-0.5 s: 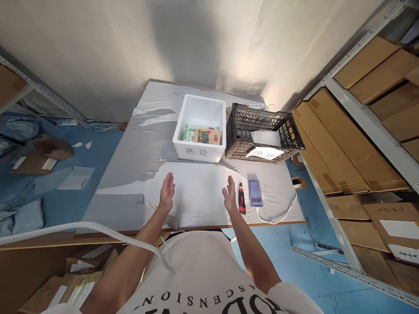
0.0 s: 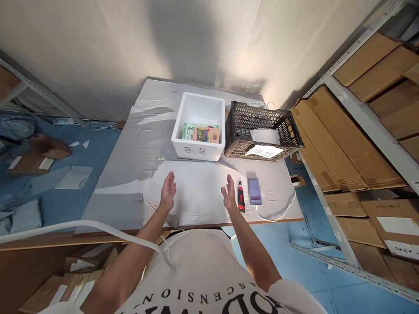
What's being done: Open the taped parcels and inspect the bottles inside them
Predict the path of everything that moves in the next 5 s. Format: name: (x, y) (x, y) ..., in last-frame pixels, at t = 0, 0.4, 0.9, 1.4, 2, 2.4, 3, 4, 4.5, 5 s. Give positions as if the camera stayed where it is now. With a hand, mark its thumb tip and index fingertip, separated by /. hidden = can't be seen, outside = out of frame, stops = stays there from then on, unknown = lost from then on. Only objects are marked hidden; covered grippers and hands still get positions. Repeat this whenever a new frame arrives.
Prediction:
taped cardboard parcel with white labels: hidden hidden hidden (55, 313) (55, 313) (55, 313) outside outside outside outside
right hand: (223, 187)/(229, 175) (223, 188)/(229, 176) (223, 187)/(229, 175) (202, 183)/(205, 168) (97, 255)/(96, 226) outside/(21, 304) (57, 284)/(72, 267) (84, 290)/(90, 285) unknown

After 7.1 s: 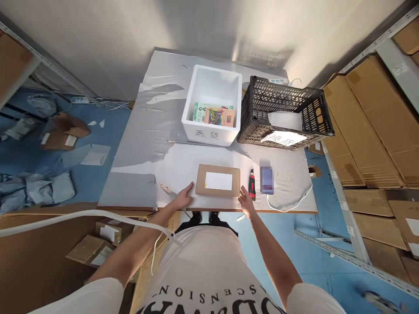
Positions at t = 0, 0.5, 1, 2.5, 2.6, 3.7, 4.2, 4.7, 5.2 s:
left hand: (196, 194)/(193, 181) (198, 192)/(201, 188) (199, 181)/(193, 192) (196, 182)/(196, 185) (195, 182)/(196, 184) (196, 176)/(192, 187) (195, 193)/(196, 183) (194, 182)/(194, 186) (193, 182)/(194, 188)
right hand: (238, 195)/(242, 184) (235, 194)/(235, 188) (235, 182)/(237, 185) (234, 183)/(235, 187) (234, 183)/(235, 187) (235, 180)/(235, 184) (234, 193)/(235, 186) (234, 188)/(236, 191) (237, 184)/(235, 188)

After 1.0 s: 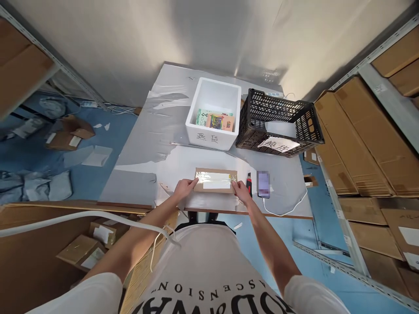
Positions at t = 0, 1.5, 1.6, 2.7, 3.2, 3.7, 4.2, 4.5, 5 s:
left hand: (198, 179)/(192, 191) (195, 181)/(195, 185) (195, 181)/(195, 184) (195, 175)/(192, 186) (194, 192)/(195, 184) (194, 181)/(193, 186) (193, 181)/(193, 188) (194, 197)/(196, 192) (195, 178)/(192, 186)
right hand: (233, 182)/(234, 187) (231, 184)/(232, 188) (232, 184)/(232, 188) (233, 180)/(233, 185) (231, 194)/(232, 188) (231, 188)/(233, 191) (234, 185)/(232, 189) (229, 198)/(231, 192) (233, 183)/(233, 187)

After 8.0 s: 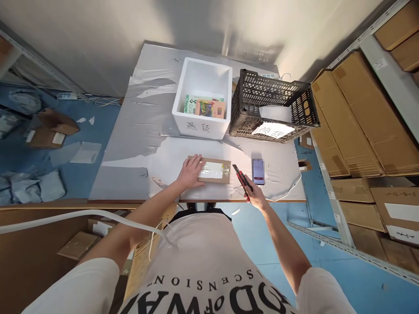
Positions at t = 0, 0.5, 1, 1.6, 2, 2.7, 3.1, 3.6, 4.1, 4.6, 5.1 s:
taped cardboard parcel with white labels: (209, 170) (209, 170) (210, 170) (210, 170) (209, 170) (205, 168) (204, 171) (205, 171) (206, 171) (202, 166) (200, 168)
red and black box cutter: (243, 181) (239, 182) (242, 186) (244, 192) (237, 183) (230, 156) (222, 149) (227, 183) (222, 190) (230, 159) (233, 166)
left hand: (205, 184)/(205, 162) (205, 183)/(205, 159) (206, 182)/(205, 159) (206, 183)/(205, 158) (194, 159)/(193, 149) (185, 180)/(185, 177) (191, 194)/(191, 191) (193, 153)/(192, 146) (201, 151)/(201, 148) (183, 170)/(179, 168) (183, 175)/(177, 162)
right hand: (244, 186)/(245, 174) (241, 186)/(242, 176) (244, 190)/(242, 179) (247, 197)/(246, 186) (238, 184)/(236, 182) (231, 156)/(230, 157) (221, 150)/(221, 151) (226, 185)/(224, 185) (223, 192)/(221, 190) (231, 159)/(230, 162) (232, 169)/(231, 167)

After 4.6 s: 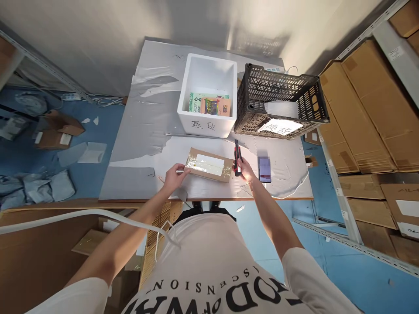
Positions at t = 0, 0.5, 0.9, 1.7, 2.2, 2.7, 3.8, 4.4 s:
red and black box cutter: (237, 158) (242, 164) (241, 176) (242, 178) (244, 191) (246, 178) (234, 180) (234, 180)
left hand: (190, 170)/(185, 168) (190, 175)/(184, 161) (206, 181)/(204, 155) (206, 181)/(205, 156) (205, 181)/(204, 156) (207, 181)/(204, 159) (207, 191)/(208, 174) (200, 184)/(200, 168)
right hand: (238, 158)/(237, 161) (239, 167)/(238, 165) (238, 184)/(240, 172) (244, 191)/(240, 177) (247, 201)/(241, 187) (243, 185)/(245, 176) (211, 163)/(207, 159) (216, 155)/(209, 151)

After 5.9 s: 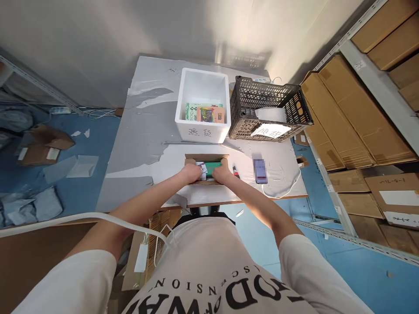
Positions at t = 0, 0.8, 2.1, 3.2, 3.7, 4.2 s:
crumpled white packing paper: (203, 169) (194, 170) hidden (142, 184) stops
green and white product box: (212, 167) (212, 167) (202, 171) (202, 172) (200, 170) (202, 162)
left hand: (201, 180)/(199, 179) (196, 179)/(191, 169) unknown
right hand: (217, 177)/(216, 178) (198, 178)/(201, 164) (224, 174)/(218, 171) (221, 178)/(215, 167) (209, 177)/(207, 165) (209, 167)/(207, 154)

